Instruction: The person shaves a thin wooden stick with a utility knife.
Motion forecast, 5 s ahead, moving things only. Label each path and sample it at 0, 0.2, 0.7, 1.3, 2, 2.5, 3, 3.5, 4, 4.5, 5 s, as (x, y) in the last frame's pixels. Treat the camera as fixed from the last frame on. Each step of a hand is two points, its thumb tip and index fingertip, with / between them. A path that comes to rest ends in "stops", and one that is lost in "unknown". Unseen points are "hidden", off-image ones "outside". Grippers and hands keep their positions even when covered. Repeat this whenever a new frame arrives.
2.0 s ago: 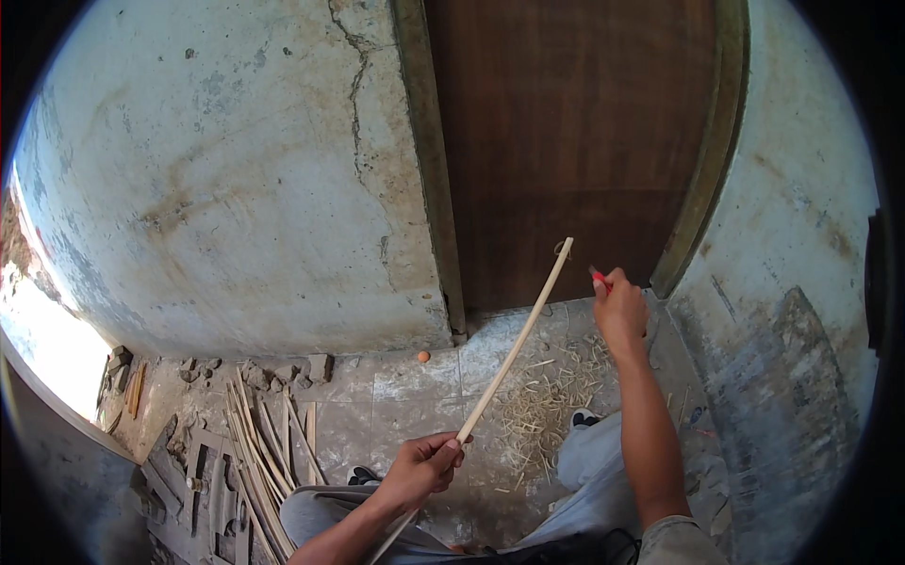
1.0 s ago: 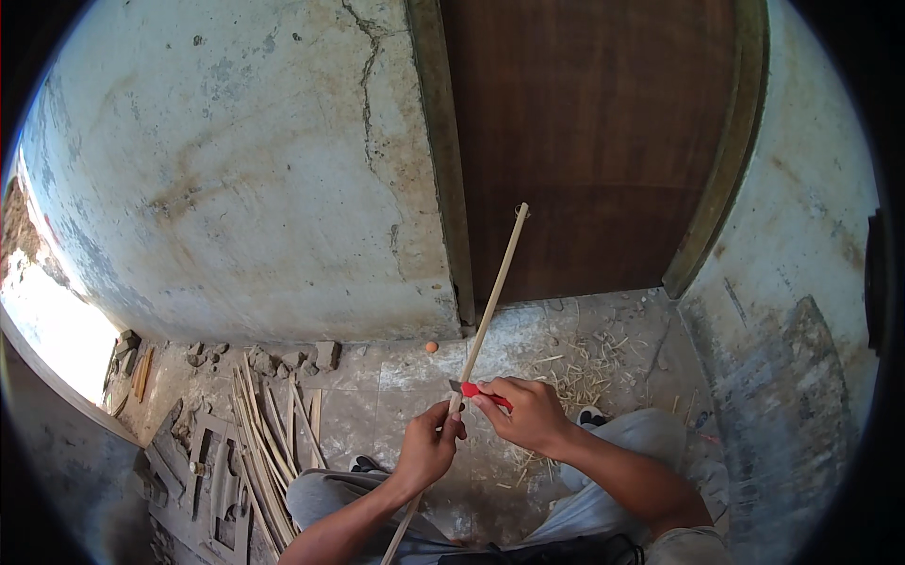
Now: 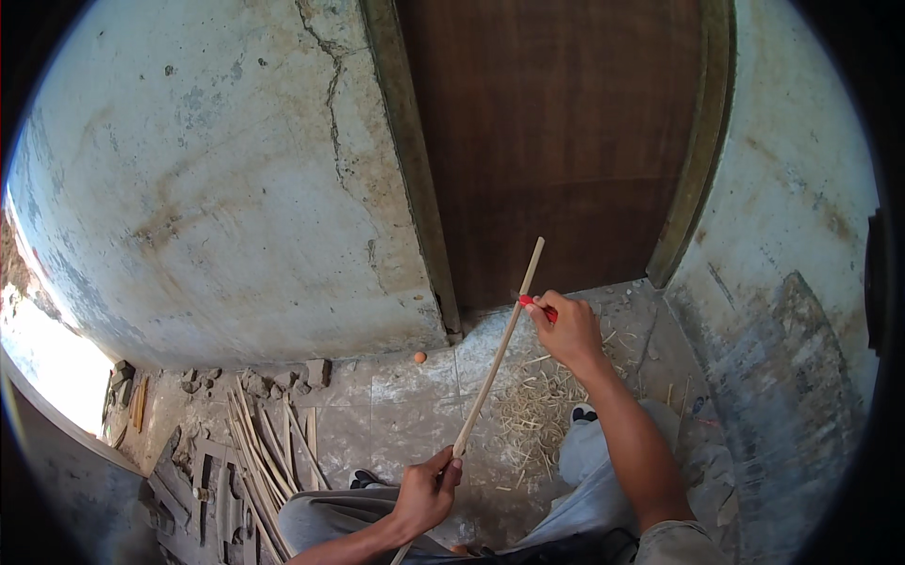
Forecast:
thin pale wooden stick: (482, 394) (479, 401) (474, 420) (468, 409) (449, 383) (450, 386) (470, 388) (478, 402) (474, 406) (425, 387) (437, 383)
red utility knife: (536, 307) (536, 307) (547, 299) (541, 295) (465, 416) (469, 405) (509, 352) (539, 317) (583, 286) (474, 399) (464, 405)
left hand: (457, 461)/(458, 461) (451, 470)/(453, 467) (431, 497)/(437, 483) (431, 485)/(446, 483) (433, 438)/(451, 438) (434, 434)/(453, 437) (444, 449)/(461, 454) (436, 481)/(453, 486) (421, 489)/(438, 495) (413, 437)/(428, 438) (426, 418)/(445, 422)
right hand: (531, 307)/(541, 311) (531, 308)/(541, 311) (546, 301)/(553, 302) (544, 298)/(553, 300) (465, 424)/(471, 417) (471, 413)/(478, 406) (504, 356)/(513, 353) (535, 318)/(543, 316) (577, 286)/(585, 289) (469, 404)/(476, 394) (462, 414)/(470, 403)

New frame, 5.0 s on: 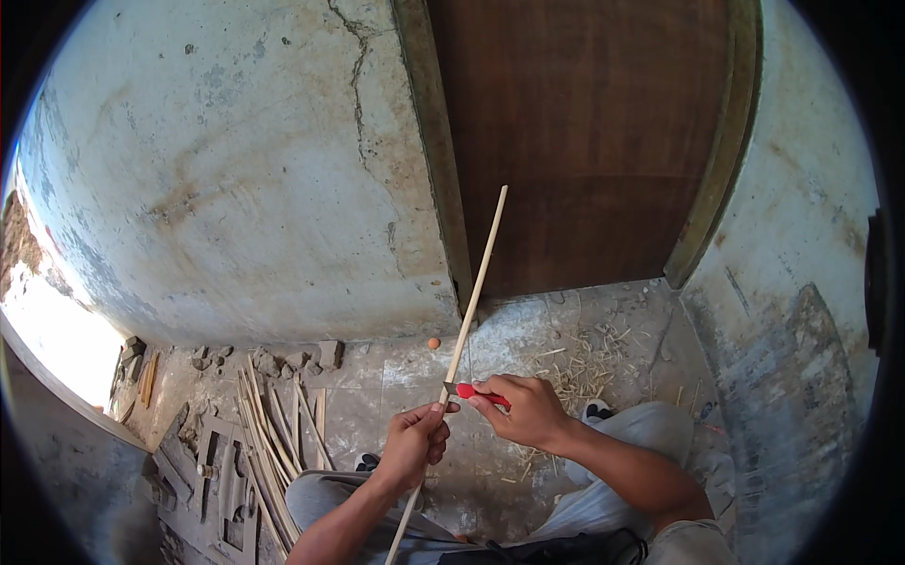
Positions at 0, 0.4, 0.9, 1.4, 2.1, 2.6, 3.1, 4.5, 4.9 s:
thin pale wooden stick: (452, 370) (461, 367) (463, 366) (462, 365) (485, 381) (494, 391) (492, 406) (468, 400) (480, 391)
red utility knife: (478, 394) (478, 397) (484, 386) (481, 382) (533, 323) (562, 310) (576, 301) (522, 365) (500, 404)
left hand: (439, 405)/(458, 410) (439, 409)/(463, 416) (444, 410)/(465, 418) (445, 411)/(462, 418) (459, 436)/(469, 440) (451, 467)/(461, 470) (435, 477)/(447, 479) (447, 437)/(464, 445) (464, 434)/(475, 434)
right hand: (475, 402)/(484, 392) (479, 407)/(486, 396) (484, 395)/(493, 387) (483, 388)/(491, 383) (525, 332)/(535, 333) (559, 310)/(568, 314) (574, 302)/(582, 306) (518, 369)/(523, 365) (497, 411)/(501, 400)

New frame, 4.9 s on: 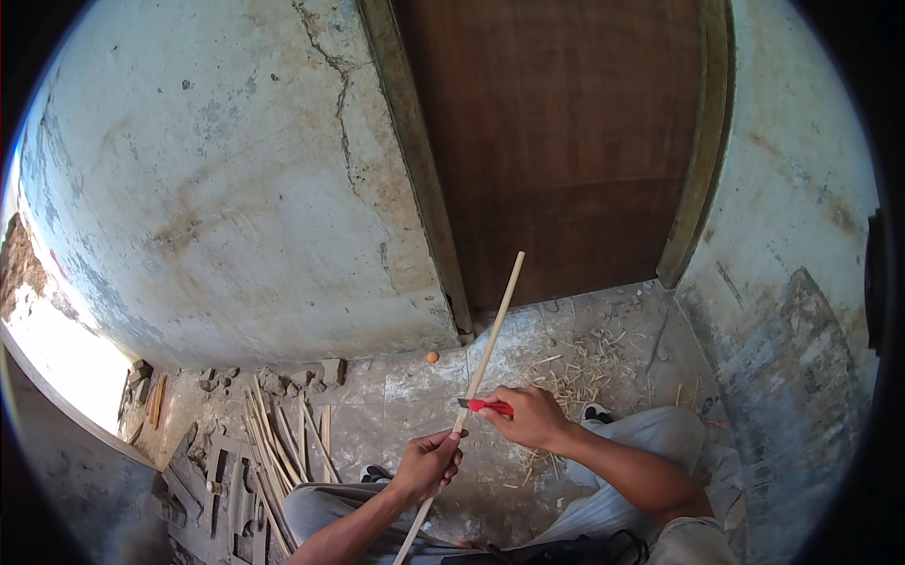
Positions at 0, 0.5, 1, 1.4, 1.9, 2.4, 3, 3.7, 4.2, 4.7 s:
thin pale wooden stick: (470, 395) (463, 399) (463, 403) (473, 406) (480, 402) (469, 420) (431, 451) (449, 384) (453, 382) (451, 391)
red utility knife: (488, 407) (478, 413) (474, 418) (500, 380) (524, 343) (524, 340) (533, 334) (472, 398) (474, 407) (470, 407)
left hand: (456, 436)/(467, 437) (455, 437)/(465, 435) (458, 446)/(462, 436) (460, 458)/(467, 461) (448, 479)/(449, 490) (418, 532)/(420, 545) outside (435, 442)/(446, 438) (445, 422)/(458, 419) (445, 428)/(459, 426)
right hand: (485, 413)/(490, 404) (479, 421)/(488, 416) (475, 426)/(484, 422) (497, 385)/(505, 384) (515, 347)/(525, 346) (516, 344)/(526, 343) (530, 340)/(537, 342) (469, 402)/(478, 398) (474, 412)/(482, 407) (472, 415)/(478, 410)

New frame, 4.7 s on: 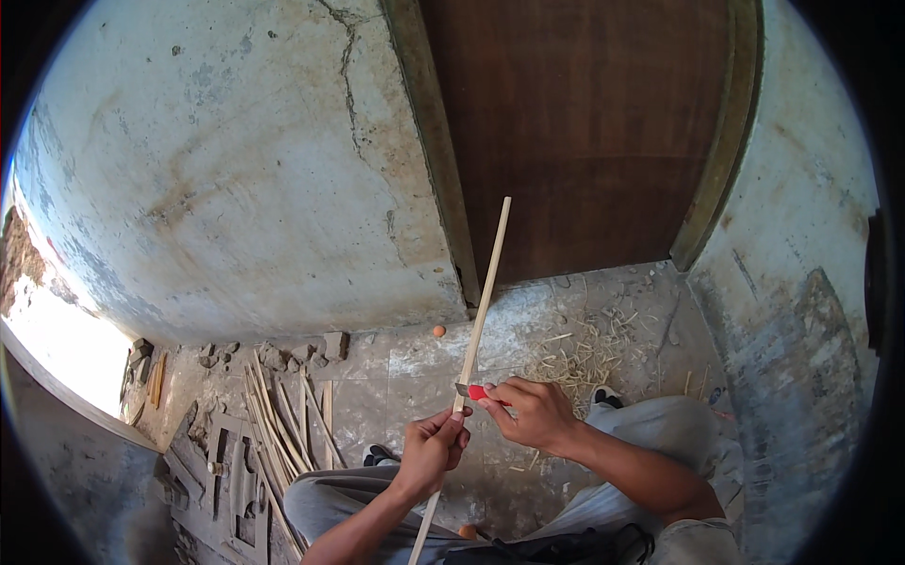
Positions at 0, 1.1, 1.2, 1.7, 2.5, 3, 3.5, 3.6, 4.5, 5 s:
red utility knife: (485, 394) (492, 390) (489, 389) (491, 383) (498, 363) (532, 336) (504, 370) (515, 355) (495, 359) (502, 357)
left hand: (458, 415)/(473, 413) (457, 430)/(471, 427) (457, 430)/(471, 428) (460, 433)/(471, 433) (462, 447)/(470, 447) (450, 451)/(463, 447) (454, 451)/(464, 448) (457, 457)/(467, 456) stops
right hand: (487, 403)/(494, 397) (491, 399)/(499, 393) (491, 398)/(499, 393) (493, 390)/(500, 385) (507, 362)/(511, 361) (531, 334)/(539, 337) (502, 374)/(511, 373) (512, 358)/(521, 358) (501, 368)/(511, 367) (502, 360)/(509, 357)

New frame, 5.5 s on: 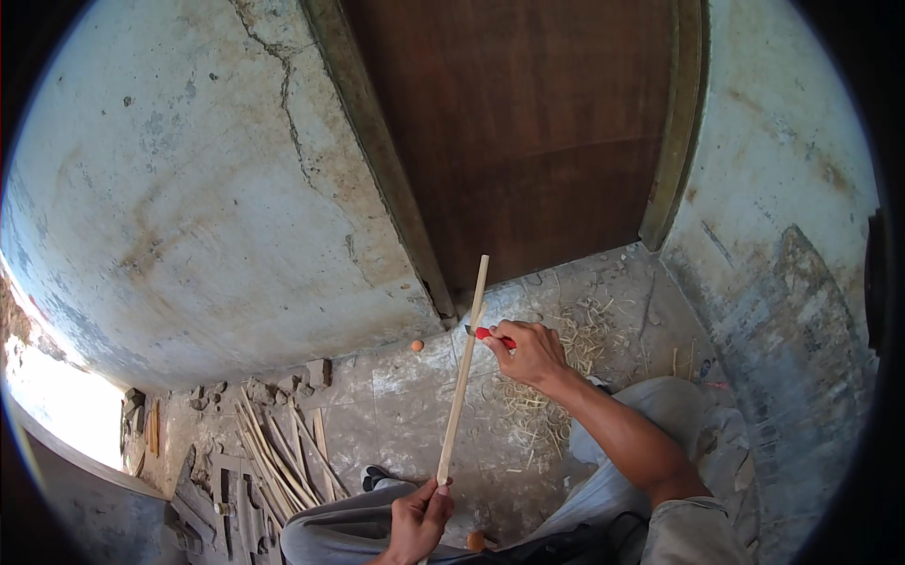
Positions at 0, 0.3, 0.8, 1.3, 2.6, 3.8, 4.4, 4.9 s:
thin pale wooden stick: (458, 404) (456, 411) (449, 428) (497, 444) (468, 420) (447, 356) (450, 340) (431, 330)
red utility knife: (492, 338) (491, 335) (494, 333) (528, 301) (519, 330) (511, 318) (520, 307) (501, 321)
left hand: (444, 488)/(453, 481) (439, 512)/(448, 502) (423, 545)/(435, 550) outside (426, 548)/(439, 547) (427, 436)/(430, 419) (433, 429)/(439, 422) (426, 420)/(441, 416)
right hand: (490, 340)/(500, 340) (492, 334)/(502, 335) (488, 335)/(500, 337) (515, 317)/(524, 319) (496, 323)/(497, 335) (496, 319)/(494, 323) (511, 321)/(521, 293) (497, 335)/(506, 308)

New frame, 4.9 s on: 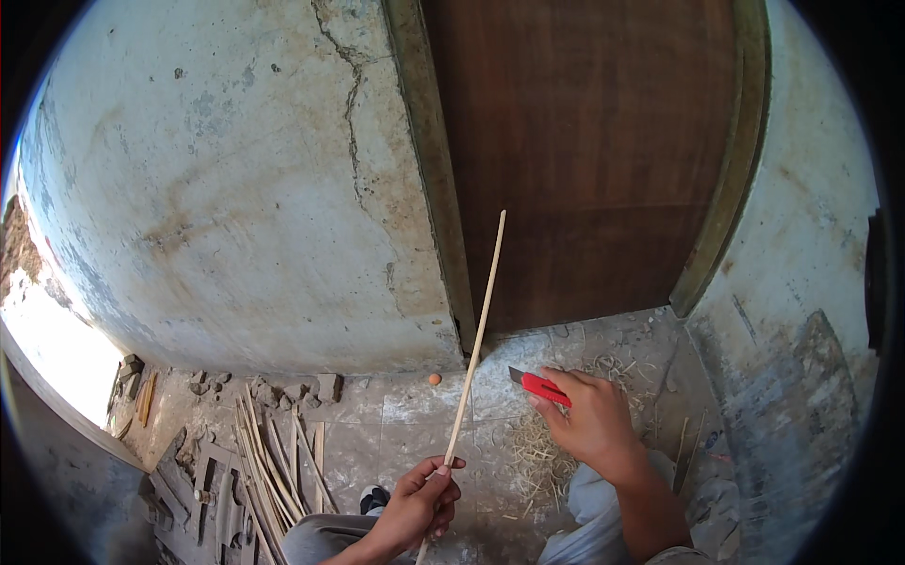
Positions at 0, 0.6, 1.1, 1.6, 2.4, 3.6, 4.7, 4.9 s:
thin pale wooden stick: (468, 383) (477, 378) (489, 389) (498, 391) (498, 398) (451, 413) (474, 417) (463, 413)
red utility knife: (543, 387) (530, 383) (533, 364) (528, 388) (524, 385) (466, 437) (501, 416) (480, 437)
left hand: (449, 471)/(462, 468) (449, 469)/(470, 469) (466, 473)/(477, 467) (465, 475)/(489, 471) (471, 473)/(489, 476) (439, 445)/(460, 447) (444, 469)/(464, 480) (436, 464)/(455, 473)
right hand: (538, 401)/(549, 374) (522, 396)/(534, 370) (515, 374)/(510, 370) (505, 381)/(504, 389) (504, 386)/(497, 385) (468, 448)/(470, 422) (504, 422)/(507, 403) (482, 449)/(485, 428)

